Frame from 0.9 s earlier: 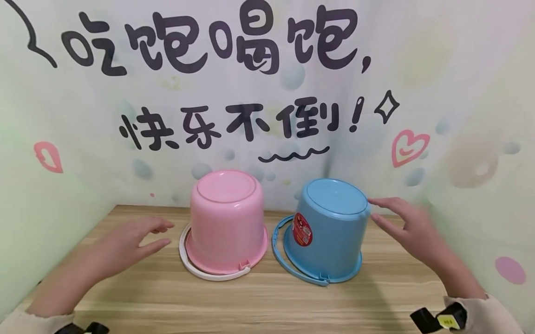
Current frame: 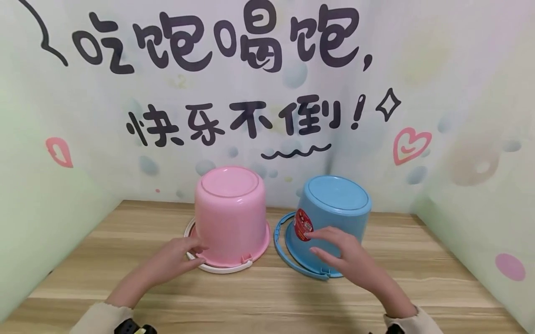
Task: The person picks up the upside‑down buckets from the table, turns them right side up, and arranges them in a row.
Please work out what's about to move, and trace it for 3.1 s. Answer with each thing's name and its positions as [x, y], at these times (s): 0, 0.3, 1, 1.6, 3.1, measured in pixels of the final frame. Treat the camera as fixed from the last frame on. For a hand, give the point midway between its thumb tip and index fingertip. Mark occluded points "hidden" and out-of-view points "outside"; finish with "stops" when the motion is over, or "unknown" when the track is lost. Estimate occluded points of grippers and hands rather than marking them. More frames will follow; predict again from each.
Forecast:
pink bucket with white handle: [231, 219] [231, 219] [231, 219] [231, 220] [231, 208]
left hand: [208, 255] [206, 256] [203, 263] [202, 268] [196, 249]
right hand: [307, 242] [281, 247] [261, 247] [263, 251] [266, 236]

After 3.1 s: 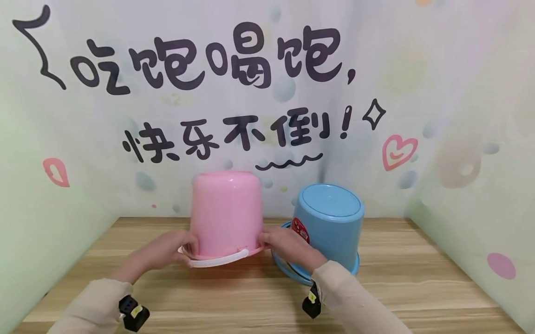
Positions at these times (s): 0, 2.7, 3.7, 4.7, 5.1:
pink bucket with white handle: [227, 218] [228, 231] [221, 219] [222, 222] [223, 225]
left hand: [193, 261] [179, 199] [169, 189] [174, 186] [176, 190]
right hand: [262, 245] [254, 181] [265, 188] stops

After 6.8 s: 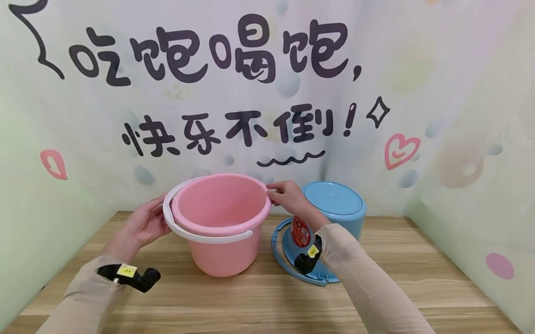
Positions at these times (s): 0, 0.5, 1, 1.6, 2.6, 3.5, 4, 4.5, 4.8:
left hand: [171, 196] [171, 204] [175, 215] [179, 221] [177, 252] [236, 276] [266, 271] [283, 259] [290, 251]
right hand: [264, 190] [264, 190] [265, 190] [264, 189] [285, 194] [332, 220] [361, 227] [377, 231] [376, 230]

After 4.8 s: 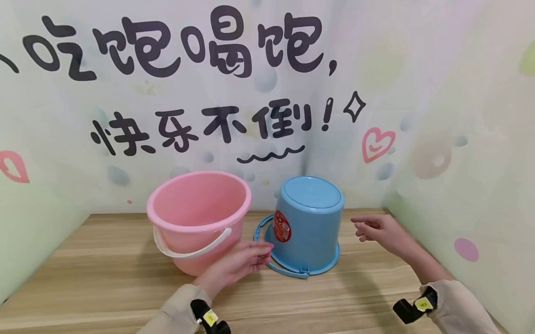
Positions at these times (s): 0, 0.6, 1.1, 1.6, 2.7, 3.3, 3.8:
left hand: [271, 247] [272, 238] [274, 238] [275, 244] [276, 264] stops
right hand: [353, 223] [346, 226] [338, 232] [337, 238] [336, 243] [340, 244] [341, 241]

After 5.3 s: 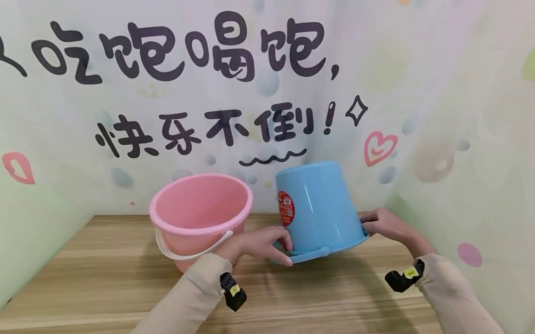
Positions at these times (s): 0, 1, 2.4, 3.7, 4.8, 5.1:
blue bucket with red sticker: [318, 212] [319, 201] [328, 211] [332, 223] [335, 222] [330, 222]
left hand: [289, 257] [298, 251] [302, 235] [283, 219] [282, 214] [276, 212]
right hand: [357, 223] [375, 203] [370, 178] [362, 183] [349, 179] [347, 182]

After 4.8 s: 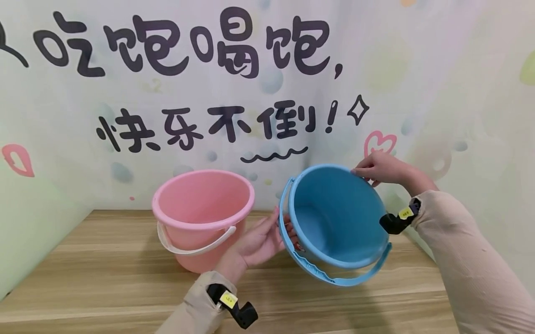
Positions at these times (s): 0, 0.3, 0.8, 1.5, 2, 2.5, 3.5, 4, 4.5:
blue bucket with red sticker: [336, 219] [331, 219] [325, 219] [322, 214] [319, 220] [318, 226] [318, 227] [318, 228] hidden
left hand: [286, 210] [280, 209] [273, 202] [272, 194] [271, 191] [271, 195] [266, 211] [269, 215] unknown
right hand: [351, 178] [349, 180] [350, 183] [353, 183] [349, 184] [347, 191] stops

